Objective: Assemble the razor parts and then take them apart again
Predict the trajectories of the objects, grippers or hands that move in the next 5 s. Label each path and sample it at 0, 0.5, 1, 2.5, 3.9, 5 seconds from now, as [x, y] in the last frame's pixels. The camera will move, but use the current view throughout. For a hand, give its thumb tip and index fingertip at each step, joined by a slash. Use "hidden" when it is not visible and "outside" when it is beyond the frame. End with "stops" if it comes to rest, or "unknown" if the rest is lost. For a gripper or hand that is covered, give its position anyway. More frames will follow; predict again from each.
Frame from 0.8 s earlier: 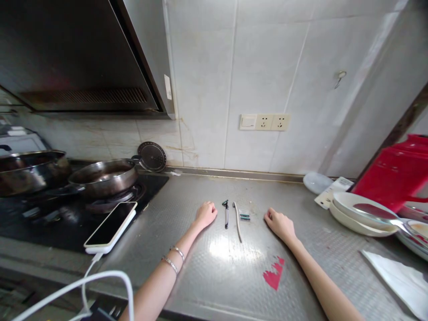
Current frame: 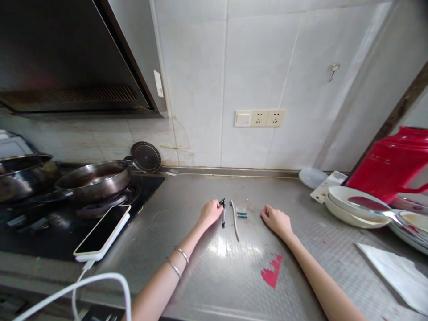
black and silver razor handle: [223, 215] [221, 211] [214, 202] [224, 202] [216, 193] hidden
small black razor head: [222, 202] [220, 194] [214, 193] [227, 190] hidden hidden
left hand: [221, 207]/[219, 210] [224, 199]/[224, 203] [214, 193]/[217, 201] [225, 195]/[225, 207] [216, 188]/[217, 200] unknown
right hand: [264, 212]/[266, 216] [264, 211]/[266, 215] [264, 211]/[266, 216] [230, 188]/[226, 194] [219, 194]/[218, 192] [238, 215]/[239, 222]

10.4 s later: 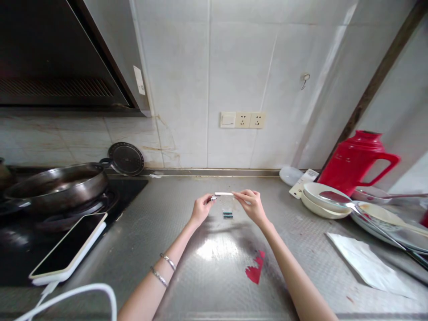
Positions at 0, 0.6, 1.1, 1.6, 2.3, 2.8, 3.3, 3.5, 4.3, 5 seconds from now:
white toothbrush: [235, 194] [229, 197] [231, 197] [238, 192] [232, 207] [228, 212] [226, 216] stops
left hand: [216, 201]/[217, 199] [215, 201]/[215, 200] [215, 200]/[216, 199] [213, 198]/[213, 200] [211, 202]/[212, 208] stops
right hand: [235, 198]/[231, 194] [234, 200]/[229, 196] [233, 200]/[229, 196] [239, 196]/[235, 192] [228, 204]/[225, 198] [225, 216]/[225, 206] [223, 218]/[223, 207] [222, 218]/[222, 207] [221, 220]/[223, 209] [223, 220]/[226, 208]

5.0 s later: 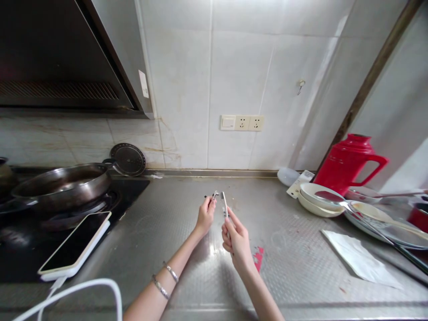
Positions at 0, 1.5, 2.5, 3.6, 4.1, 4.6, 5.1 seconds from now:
black and silver razor handle: [212, 200] [213, 202] [212, 206] [217, 215] [215, 214] [213, 210] [212, 205]
white toothbrush: [227, 216] [217, 220] [237, 196] [232, 200] [235, 200] [241, 198] [234, 204]
left hand: [215, 201]/[216, 206] [220, 204]/[218, 206] [214, 201]/[218, 203] [219, 204]/[221, 209] [218, 204]/[220, 209] [218, 202]/[220, 206] [220, 208]/[222, 208]
right hand: [226, 216]/[227, 206] [217, 224]/[221, 214] [237, 190]/[233, 200] [232, 195]/[235, 209] [234, 195]/[237, 208] [242, 194]/[243, 207] [236, 197]/[239, 208]

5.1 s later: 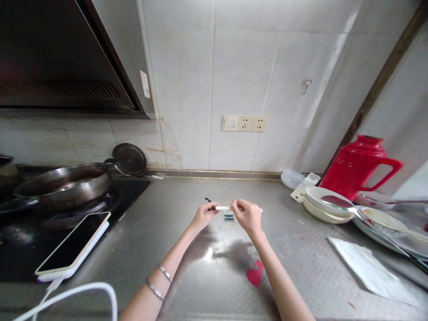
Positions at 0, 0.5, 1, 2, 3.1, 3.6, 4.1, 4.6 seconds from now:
white toothbrush: [235, 208] [239, 208] [242, 209] [244, 201] [217, 228] [219, 222] [219, 229] [220, 236]
right hand: [236, 201]/[240, 212] [238, 201]/[243, 212] [239, 202]/[243, 212] [246, 196]/[246, 209] [218, 215]/[214, 225] [219, 215]/[215, 225] [220, 219]/[215, 229] [222, 222]/[218, 231]

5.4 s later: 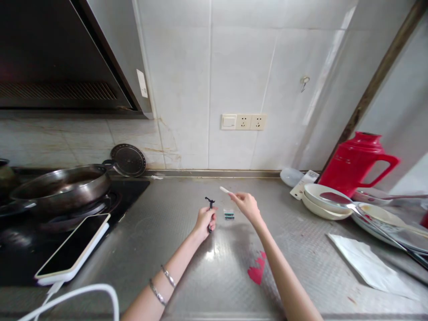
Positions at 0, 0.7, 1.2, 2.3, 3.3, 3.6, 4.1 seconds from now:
black and silver razor handle: [210, 217] [213, 219] [213, 218] [215, 218] [212, 216] [214, 217] [208, 207]
white toothbrush: [235, 196] [228, 204] [233, 202] [230, 203] [237, 203] [233, 202] [239, 199]
right hand: [230, 194]/[231, 202] [223, 201]/[228, 210] [225, 200]/[230, 210] [226, 201]/[229, 209] [229, 200]/[233, 209] [228, 200]/[231, 209] [234, 196]/[235, 205]

